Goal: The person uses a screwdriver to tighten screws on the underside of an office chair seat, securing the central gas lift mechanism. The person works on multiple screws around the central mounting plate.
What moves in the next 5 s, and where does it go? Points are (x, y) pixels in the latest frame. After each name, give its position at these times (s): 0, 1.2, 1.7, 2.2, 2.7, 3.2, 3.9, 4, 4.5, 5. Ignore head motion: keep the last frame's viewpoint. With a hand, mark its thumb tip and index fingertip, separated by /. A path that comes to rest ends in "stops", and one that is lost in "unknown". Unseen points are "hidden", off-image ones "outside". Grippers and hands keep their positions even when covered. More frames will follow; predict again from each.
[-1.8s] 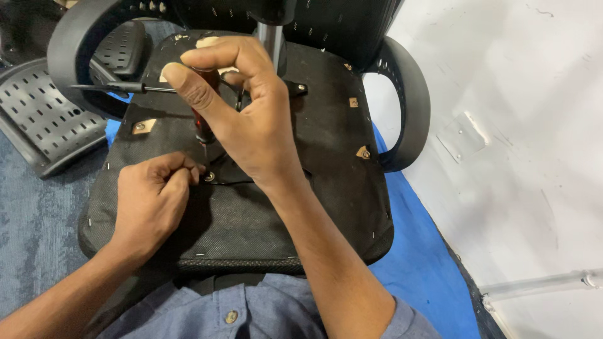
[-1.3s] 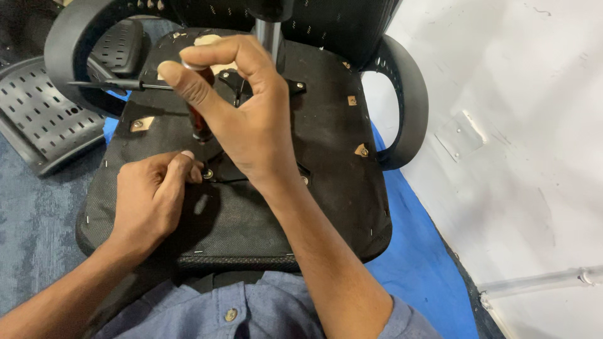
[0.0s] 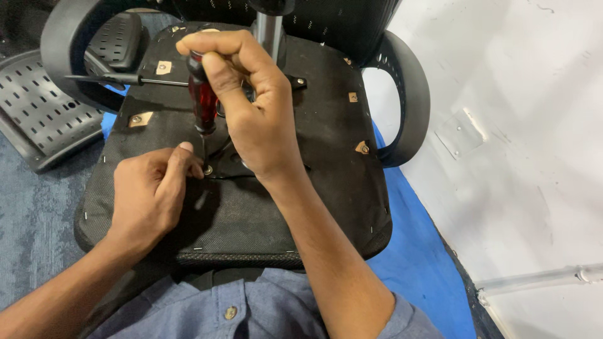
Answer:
red-handled screwdriver: (203, 105) (202, 108) (199, 110) (200, 108) (204, 108) (210, 108) (214, 110) (211, 108) stops
left hand: (187, 143)/(196, 170) (189, 150)/(197, 177) (189, 152)/(196, 180) (189, 149)/(196, 176) (187, 148)/(195, 175) (187, 146)/(195, 178) (185, 146)/(190, 179) (182, 144)/(188, 179) (185, 146)/(191, 180) (190, 146)/(197, 175)
right hand: (207, 60)/(193, 62) (179, 73)/(189, 65) (178, 73)/(187, 68) (185, 69)/(188, 71) (194, 65)/(192, 64) (198, 69)/(206, 64) (200, 61)/(210, 58) (206, 60)/(210, 56) (195, 67)/(198, 63) (203, 69)/(207, 61)

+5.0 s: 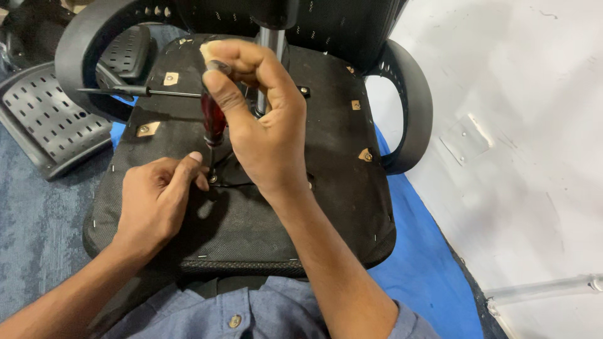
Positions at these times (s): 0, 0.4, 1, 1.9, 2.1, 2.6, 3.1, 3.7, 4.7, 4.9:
left hand: (196, 153)/(203, 182) (199, 159)/(203, 185) (196, 158)/(200, 184) (202, 159)/(202, 181) (194, 157)/(197, 184) (193, 160)/(196, 184) (195, 162)/(196, 187) (195, 159)/(198, 182) (197, 161)/(201, 179) (202, 165)/(204, 184)
right hand: (208, 80)/(212, 72) (195, 82)/(209, 78) (191, 79)/(205, 75) (199, 79)/(210, 76) (212, 68)/(214, 64) (204, 73)/(205, 71) (209, 74)/(214, 73) (203, 74)/(203, 74) (217, 81)/(212, 77) (197, 89)/(209, 77)

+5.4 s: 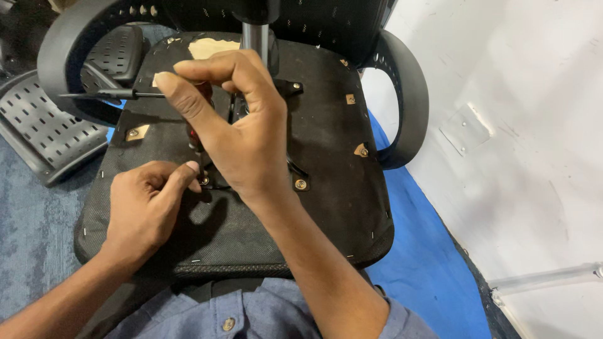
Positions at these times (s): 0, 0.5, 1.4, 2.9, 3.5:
left hand: (190, 169)/(192, 187) (190, 165)/(194, 183) (192, 168)/(193, 185) (192, 168)/(190, 189) (205, 183)/(198, 172)
right hand: (172, 91)/(183, 84) (176, 88)/(193, 80) (184, 85)/(197, 81) (186, 81)/(196, 79) (201, 82)/(199, 73)

